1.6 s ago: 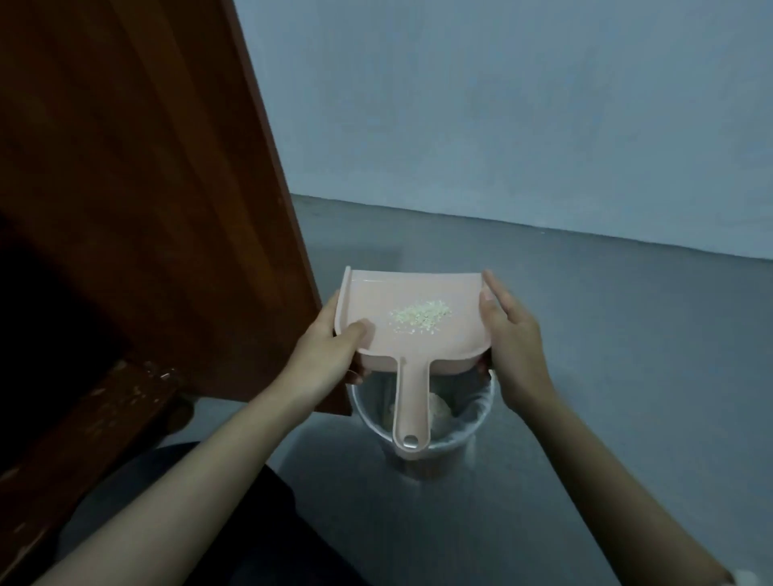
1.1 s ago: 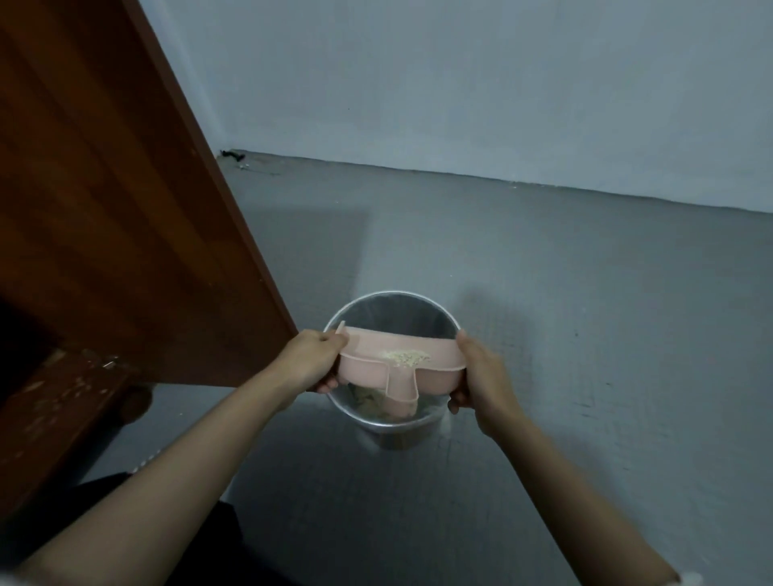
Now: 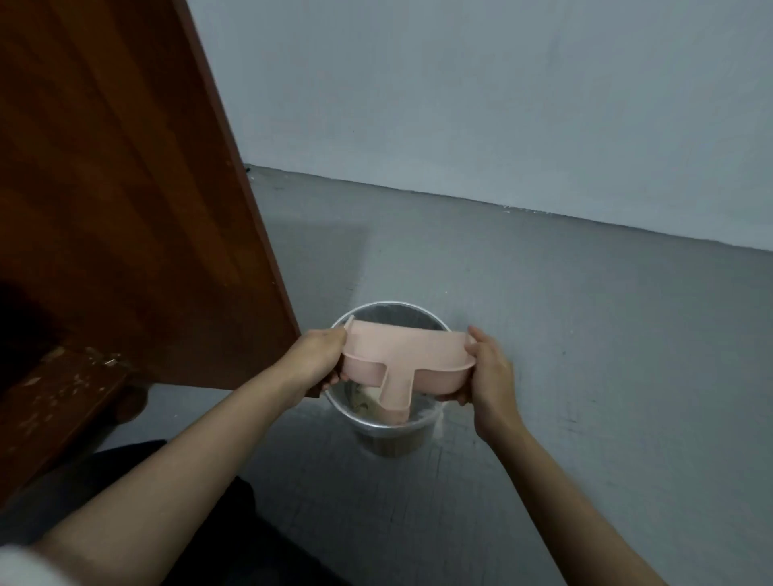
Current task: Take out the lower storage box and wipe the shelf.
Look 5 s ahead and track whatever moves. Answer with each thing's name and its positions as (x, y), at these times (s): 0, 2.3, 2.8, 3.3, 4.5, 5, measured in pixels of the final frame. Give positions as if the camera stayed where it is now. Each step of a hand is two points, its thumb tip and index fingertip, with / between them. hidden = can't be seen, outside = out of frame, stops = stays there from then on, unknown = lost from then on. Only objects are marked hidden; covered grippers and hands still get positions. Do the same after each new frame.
pink dustpan: (405, 358) (94, 556) (99, 555) (99, 555) (99, 555) (118, 544)
blue and white checked cloth: hidden (129, 473) (140, 481) (156, 481) (120, 542) (127, 532)
right hand: (468, 344)/(457, 325) (158, 497)/(145, 499) (153, 452)/(168, 455) (162, 461)/(170, 457) (143, 491)/(148, 492) (157, 490)/(159, 492)

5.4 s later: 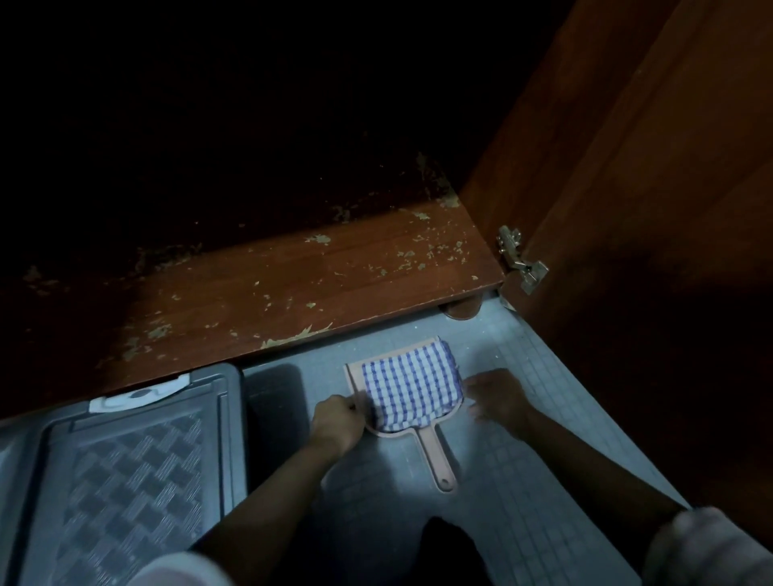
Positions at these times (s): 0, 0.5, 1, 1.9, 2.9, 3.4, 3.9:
brown storage box with gray lid: (130, 489) (130, 489) (130, 489) (168, 543) (223, 339) (363, 211) (367, 230)
left hand: (361, 394)/(368, 415) (227, 393)/(256, 382) outside/(17, 550) outside outside (130, 215)/(177, 292) (251, 234)/(252, 291)

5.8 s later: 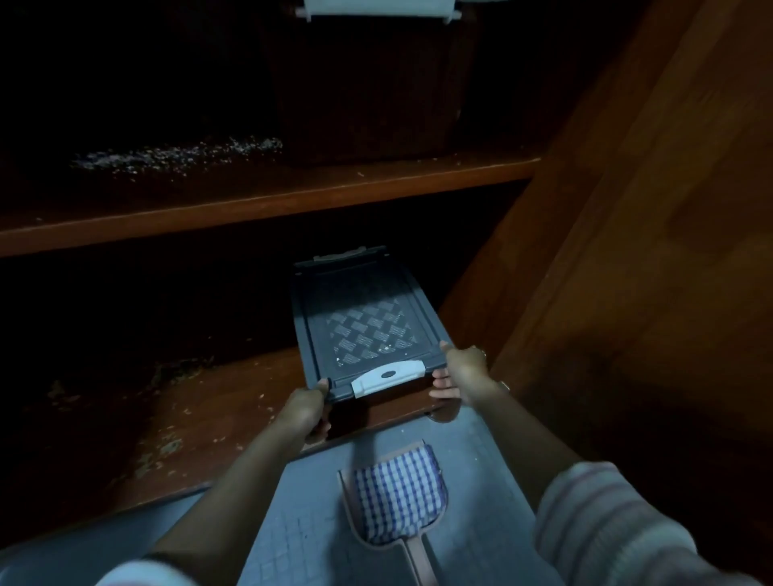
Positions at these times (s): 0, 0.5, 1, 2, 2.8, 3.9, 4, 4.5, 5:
brown storage box with gray lid: (374, 60) (374, 60) (367, 28) (344, 18) (63, 509) outside outside outside outside
left hand: (324, 379)/(329, 403) (308, 280)/(320, 309) (243, 10)/(245, 68) outside unknown
right hand: (442, 345)/(441, 352) (492, 225)/(484, 257) outside/(501, 29) outside (223, 467)/(217, 519) outside outside outside (193, 574)/(210, 564)

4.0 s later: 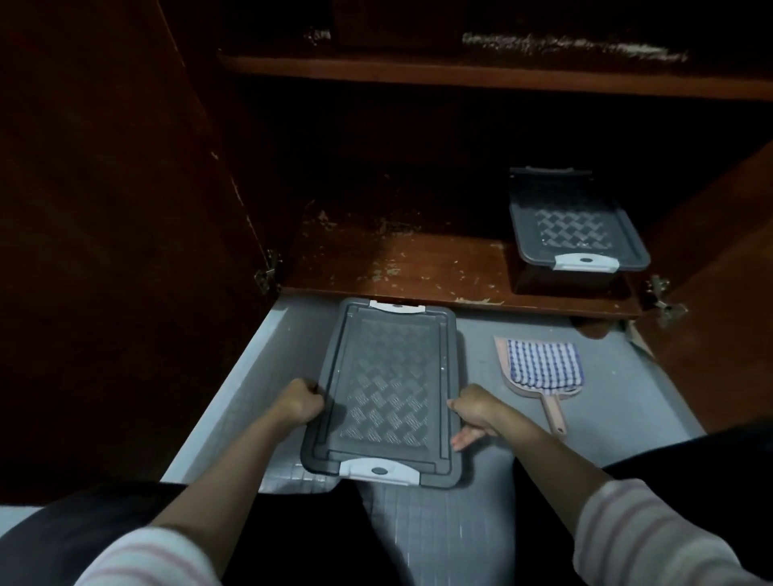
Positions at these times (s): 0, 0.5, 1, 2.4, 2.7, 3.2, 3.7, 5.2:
brown storage box with gray lid: (396, 21) (396, 21) (396, 21) outside outside (436, 135) (407, 319) (377, 337)
left hand: (315, 401)/(327, 402) (330, 400)/(330, 396) (338, 301)/(313, 282) outside outside (307, 90)/(326, 126) (331, 299)/(326, 340) (531, 350)/(522, 355)
right hand: (449, 399)/(464, 397) (455, 401)/(458, 385) (463, 308)/(464, 312) outside outside (550, 91)/(539, 103) (488, 290)/(476, 323) (613, 345)/(618, 348)

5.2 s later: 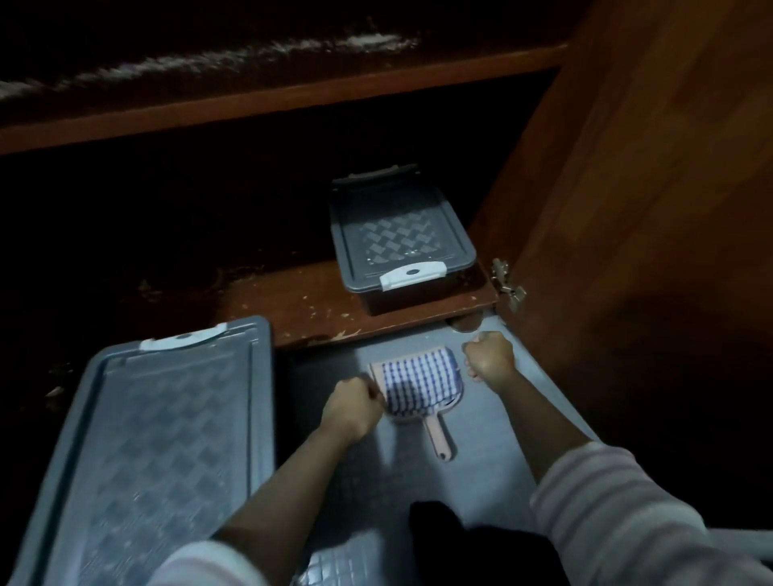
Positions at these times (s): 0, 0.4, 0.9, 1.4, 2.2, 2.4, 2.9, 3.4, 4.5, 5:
pink dustpan: (419, 394) (419, 396) (421, 401) (403, 353) (206, 414) (207, 411) (219, 397) (219, 397) (219, 397) hidden
blue and white checked cloth: (420, 381) (422, 382) (423, 384) (401, 337) (158, 413) (157, 413) (151, 407) (133, 390) outside outside
left hand: (374, 393)/(371, 397) (384, 385)/(378, 407) (387, 398)/(378, 406) (350, 357)/(341, 357) (81, 456)/(55, 466) (80, 447)/(62, 458) (25, 389)/(25, 384) (32, 407)/(37, 396) (216, 101)/(169, 48) (291, 17)/outside
right hand: (467, 350)/(468, 355) (461, 371)/(463, 383) (462, 375)/(464, 383) (445, 319)/(457, 339) (257, 403)/(238, 423) (250, 403)/(234, 425) (145, 449)/(161, 402) (156, 386)/(158, 372) (388, 13)/(378, 1) outside

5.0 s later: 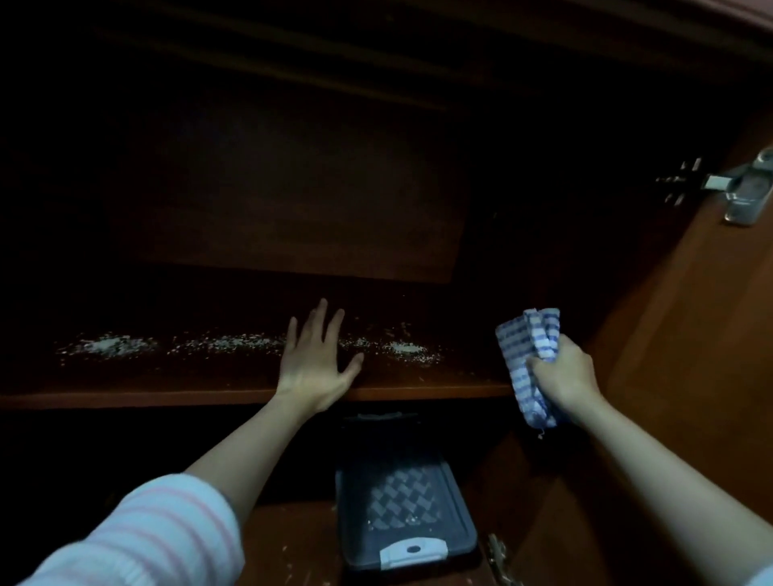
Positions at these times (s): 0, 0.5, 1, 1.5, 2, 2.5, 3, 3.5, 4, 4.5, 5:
blue and white checked cloth: (531, 362) (516, 338) (467, 352) (389, 343) (462, 334) (390, 320) (400, 311) (376, 329) (403, 305) (418, 320) (429, 322)
left hand: (363, 346)/(338, 302) (361, 340)/(330, 304) (362, 343)/(333, 311) (358, 344)/(331, 316) (359, 344)/(332, 316) (358, 346)/(333, 321) (358, 344)/(334, 321) (353, 342)/(324, 302) (349, 333)/(321, 303) stops
right hand: (535, 358)/(535, 350) (518, 329)/(515, 330) (456, 345)/(454, 346) (384, 336)/(380, 338) (459, 327)/(455, 339) (382, 318)/(381, 330) (402, 295)/(394, 303) (368, 317)/(363, 331) (404, 291)/(394, 297) (419, 313)/(413, 328) (433, 318)/(428, 332)

